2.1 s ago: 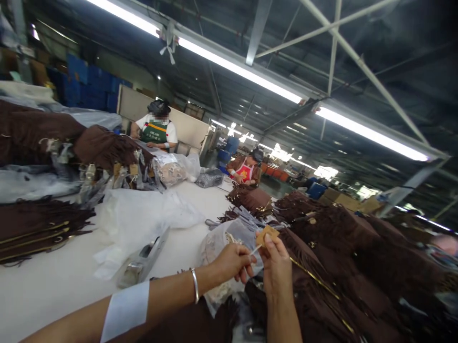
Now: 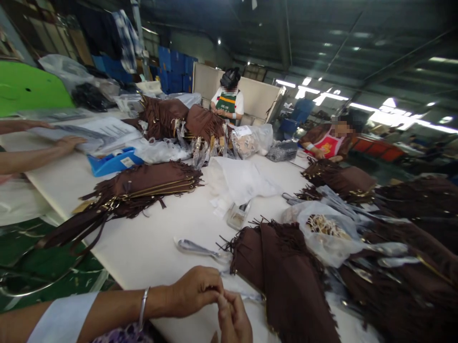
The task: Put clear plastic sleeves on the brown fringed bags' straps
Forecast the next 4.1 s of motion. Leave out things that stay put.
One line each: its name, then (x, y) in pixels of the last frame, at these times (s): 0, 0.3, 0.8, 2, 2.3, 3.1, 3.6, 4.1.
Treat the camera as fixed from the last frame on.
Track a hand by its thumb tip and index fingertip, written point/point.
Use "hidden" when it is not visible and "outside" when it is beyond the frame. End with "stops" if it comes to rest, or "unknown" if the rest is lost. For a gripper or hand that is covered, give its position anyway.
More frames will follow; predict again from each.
brown cardboard hang tag with string: hidden hidden (233, 302) (214, 308) (214, 309) (213, 307) (213, 306) (223, 316)
brown fringed bag with sleeved strap: (249, 257) (249, 257) (250, 253) (241, 263) (239, 265) (240, 263) (239, 260) (238, 264)
left hand: (226, 299)/(221, 303) (228, 286)/(227, 292) (222, 257)/(225, 256) (218, 285)/(220, 285) (221, 277)/(221, 285) (221, 279)/(224, 284) (220, 273)/(231, 266) (225, 336)/(224, 295)
right hand: (222, 297)/(216, 299) (234, 285)/(231, 299) (239, 255)/(235, 261) (228, 280)/(230, 272) (228, 288)/(225, 286) (221, 281)/(222, 282) (242, 281)/(244, 275) (243, 286)/(247, 281)

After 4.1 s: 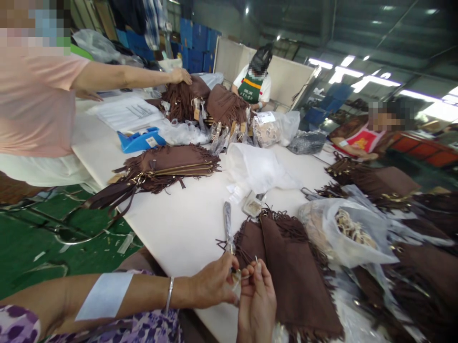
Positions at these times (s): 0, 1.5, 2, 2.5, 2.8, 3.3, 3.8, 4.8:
brown cardboard hang tag with string: (236, 289) hidden hidden hidden (233, 306) (234, 301) stops

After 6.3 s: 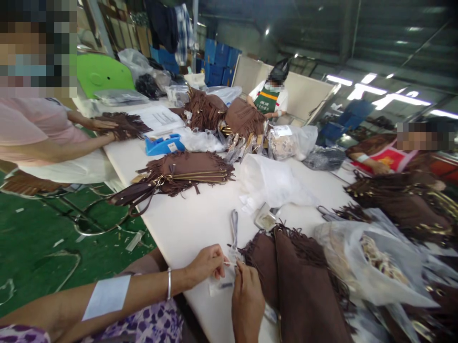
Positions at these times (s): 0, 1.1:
left hand: (224, 263)/(226, 263) (232, 266)/(236, 266)

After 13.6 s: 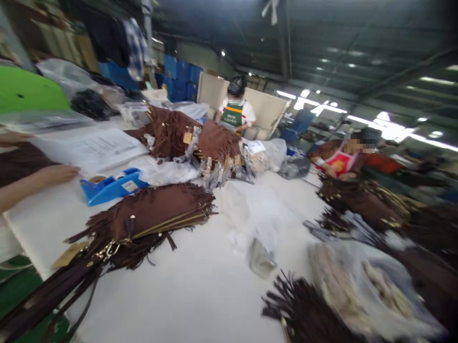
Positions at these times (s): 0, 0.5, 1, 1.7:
brown fringed bag: (304, 314) (304, 314) (304, 324) outside

